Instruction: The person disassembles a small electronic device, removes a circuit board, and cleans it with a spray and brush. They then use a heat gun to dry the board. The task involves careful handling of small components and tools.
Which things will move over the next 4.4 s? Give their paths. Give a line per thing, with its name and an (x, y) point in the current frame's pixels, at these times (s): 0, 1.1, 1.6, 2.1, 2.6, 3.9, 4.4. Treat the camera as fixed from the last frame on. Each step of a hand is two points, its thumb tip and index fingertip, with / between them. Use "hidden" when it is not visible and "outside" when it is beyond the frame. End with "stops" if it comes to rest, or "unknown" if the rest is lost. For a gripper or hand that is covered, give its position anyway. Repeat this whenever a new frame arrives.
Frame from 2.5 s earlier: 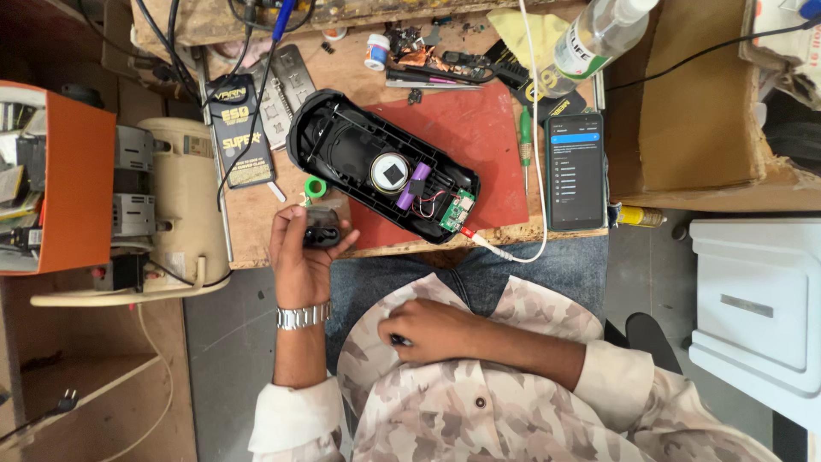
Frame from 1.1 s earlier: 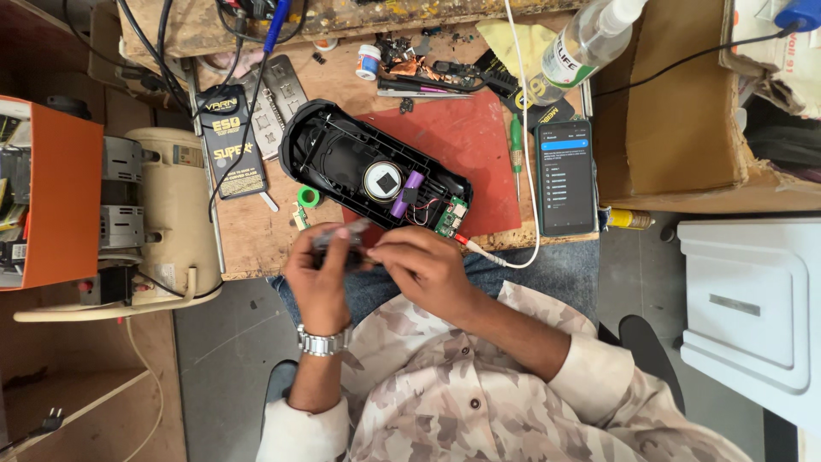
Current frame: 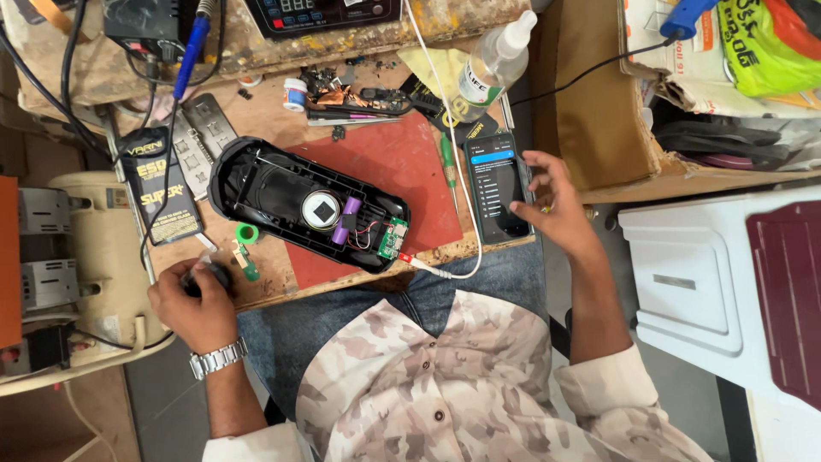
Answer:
black car-shaped speaker housing: (308, 205) (317, 227) (331, 209) (337, 218) (327, 225) (320, 202) (335, 198)
green circuit board with ports: (393, 237) (393, 237) (411, 230) (414, 227) (393, 255) (347, 289) (351, 297)
dark earbud case: (205, 277) (200, 305) stops
white charging cable with red plug: (459, 167) (459, 167) (459, 167) (459, 167) (437, 159) (446, 158) (451, 119)
left hand: (200, 267)/(194, 270) (260, 247)/(242, 228) (301, 247)/(294, 241) (329, 263)/(302, 257) (328, 264)/(303, 243) (352, 316)/(336, 277) (365, 315)/(342, 285)
right hand: (512, 210)/(525, 160) (387, 312)/(403, 223) (407, 273)/(410, 186) (430, 258)/(436, 164) (424, 277)/(421, 268) (427, 242)/(435, 207) (456, 160)/(461, 122)

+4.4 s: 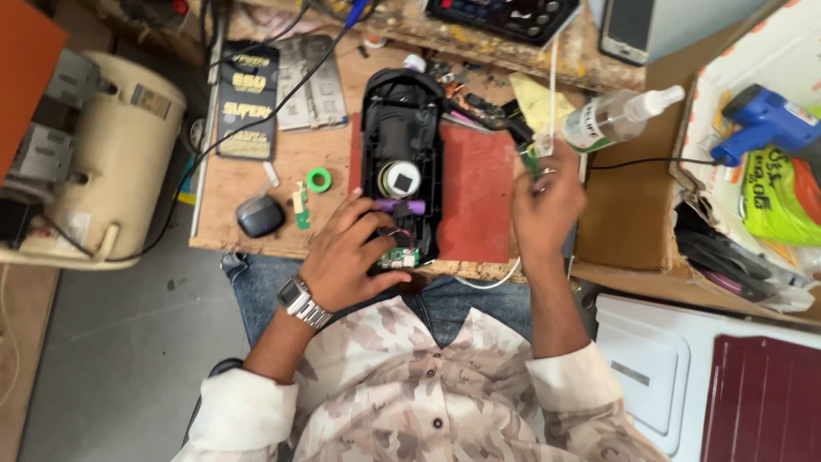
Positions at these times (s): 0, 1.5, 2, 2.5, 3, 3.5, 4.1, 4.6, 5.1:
black car-shaped speaker housing: (402, 164) (391, 156) (390, 157) (388, 159) (389, 158) (389, 156) stops
green circuit board with ports: (402, 258) (417, 249) (418, 249) (416, 252) (416, 250) (416, 249) (415, 249) (415, 250) hidden
green screwdriver: (532, 167) (468, 223) (437, 239) hidden hidden hidden hidden (454, 238) (461, 240)
white charging cable with red plug: (552, 135) (541, 180) stops
left hand: (406, 280)/(394, 244) (417, 264)/(408, 244) (417, 265)/(408, 243) (416, 268)/(408, 243) (416, 267)/(408, 242) (417, 262)/(408, 241) (413, 262)/(407, 239) (425, 272)/(400, 245) (424, 248)/(426, 234)
right hand: (531, 173)/(555, 141) (455, 234)/(490, 209) (428, 256)/(441, 240) (457, 245)/(451, 237) (454, 250)/(453, 242) (454, 244)/(456, 234) (463, 243)/(451, 237) (447, 254)/(457, 245) (439, 262)/(456, 253)

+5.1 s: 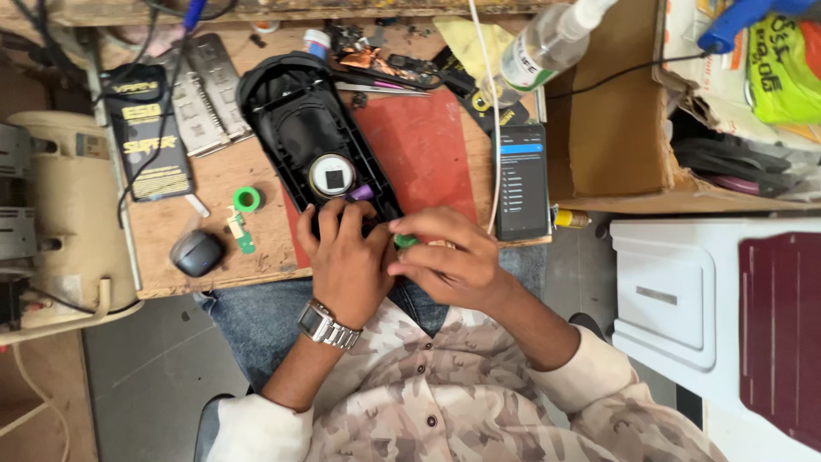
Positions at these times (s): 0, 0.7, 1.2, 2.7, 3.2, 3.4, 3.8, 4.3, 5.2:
green screwdriver: (405, 240) (481, 202) (544, 170) (385, 246) (378, 252) (357, 257) (354, 264) stops
left hand: (387, 246)/(385, 231) (386, 237)/(383, 226) (401, 187)/(399, 183) (377, 275)/(358, 250) (373, 271)/(358, 249) (367, 270)/(355, 245) (364, 265)/(342, 255) (366, 271)/(354, 252) (358, 275)/(353, 248)
right hand: (393, 266)/(405, 254) (406, 243)/(402, 227) (554, 171)/(597, 154) (388, 250)/(402, 238) (380, 254)/(392, 246) (359, 267)/(367, 257) (356, 267)/(329, 259) (374, 265)/(343, 259) (352, 292)/(346, 279)

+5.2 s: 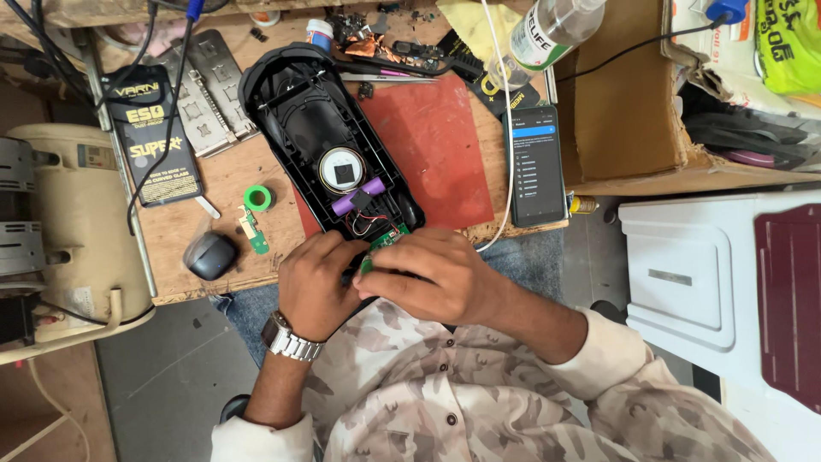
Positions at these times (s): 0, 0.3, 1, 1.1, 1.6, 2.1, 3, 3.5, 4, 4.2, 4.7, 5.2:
green circuit board with ports: (387, 237) hidden hidden hidden hidden (388, 244) (387, 244) (387, 244) (384, 248) (387, 247) (379, 252) (382, 253)
green screwdriver: (367, 266) (363, 270) (368, 261) (369, 260) (372, 253) (414, 220) (448, 147) (454, 168) stops
left hand: (370, 273)/(364, 246) (371, 270)/(364, 248) (369, 262)/(363, 251) (369, 263)/(361, 251) (367, 258)/(358, 250) (368, 252)/(359, 253) (427, 166)/(425, 158) (365, 255)/(356, 244) (363, 256)/(354, 250) (364, 253)/(357, 251) (387, 282)/(355, 257) (376, 278)/(355, 257)
right hand: (368, 292)/(362, 279) (371, 293)/(355, 287) (383, 266)/(374, 261) (389, 261)/(369, 259) (384, 259)/(375, 244) (418, 222)/(412, 200) (440, 158)/(444, 131) (404, 231)/(404, 222) (400, 235)/(401, 229) (400, 232)/(400, 225) (395, 246)/(393, 228) (399, 246)/(396, 238)

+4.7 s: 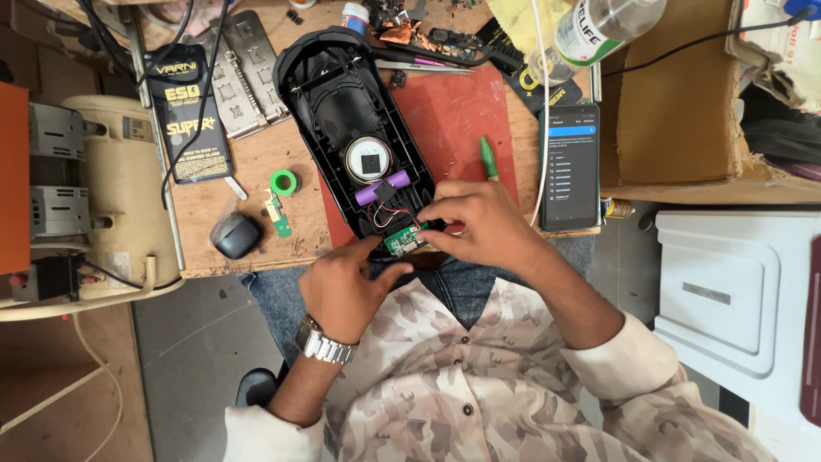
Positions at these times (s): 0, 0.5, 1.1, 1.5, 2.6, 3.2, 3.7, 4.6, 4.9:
green circuit board with ports: (405, 240) (408, 241) (408, 237) (389, 204) (397, 190) (405, 206) (415, 204) (447, 188) (438, 199)
left hand: (411, 271)/(381, 243) (400, 265)/(382, 243) (394, 251)/(377, 217) (388, 213)/(377, 208) (391, 218)/(383, 201) (399, 224)/(391, 214) (406, 221)/(400, 210) (413, 227)/(398, 216) (427, 227)/(418, 215)
right hand: (423, 236)/(422, 217) (426, 236)/(425, 228) (424, 227)/(425, 222) (430, 212)/(420, 187) (428, 193)/(433, 200) (413, 220)/(409, 205) (422, 206)/(417, 205) (456, 178)/(446, 178) (452, 185)/(435, 193)

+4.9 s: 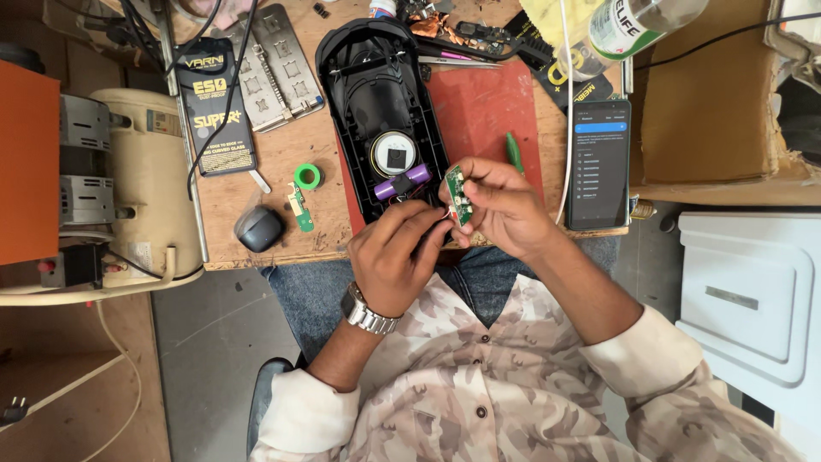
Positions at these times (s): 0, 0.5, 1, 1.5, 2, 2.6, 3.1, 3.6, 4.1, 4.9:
green circuit board with ports: (458, 195) (458, 205) (461, 204) (462, 204) (457, 198) (450, 203) (450, 202) (445, 211) (453, 210) (454, 209)
left hand: (447, 223)/(439, 210) (446, 223)/(440, 216) (447, 224)/(445, 215) (438, 223)/(444, 214) (436, 214)/(440, 205) (430, 217)/(432, 214) (419, 210)/(426, 203) (425, 222)/(433, 219) (418, 230)/(438, 216) (417, 229)/(439, 212)
right hand: (472, 181)/(455, 188) (469, 191)/(451, 200) (467, 185)/(451, 198) (470, 192)/(461, 208) (464, 181)/(445, 191) (450, 226)/(434, 186) (449, 224)/(437, 188) (450, 231)/(430, 198) (453, 230)/(446, 205) (455, 232)/(450, 207)

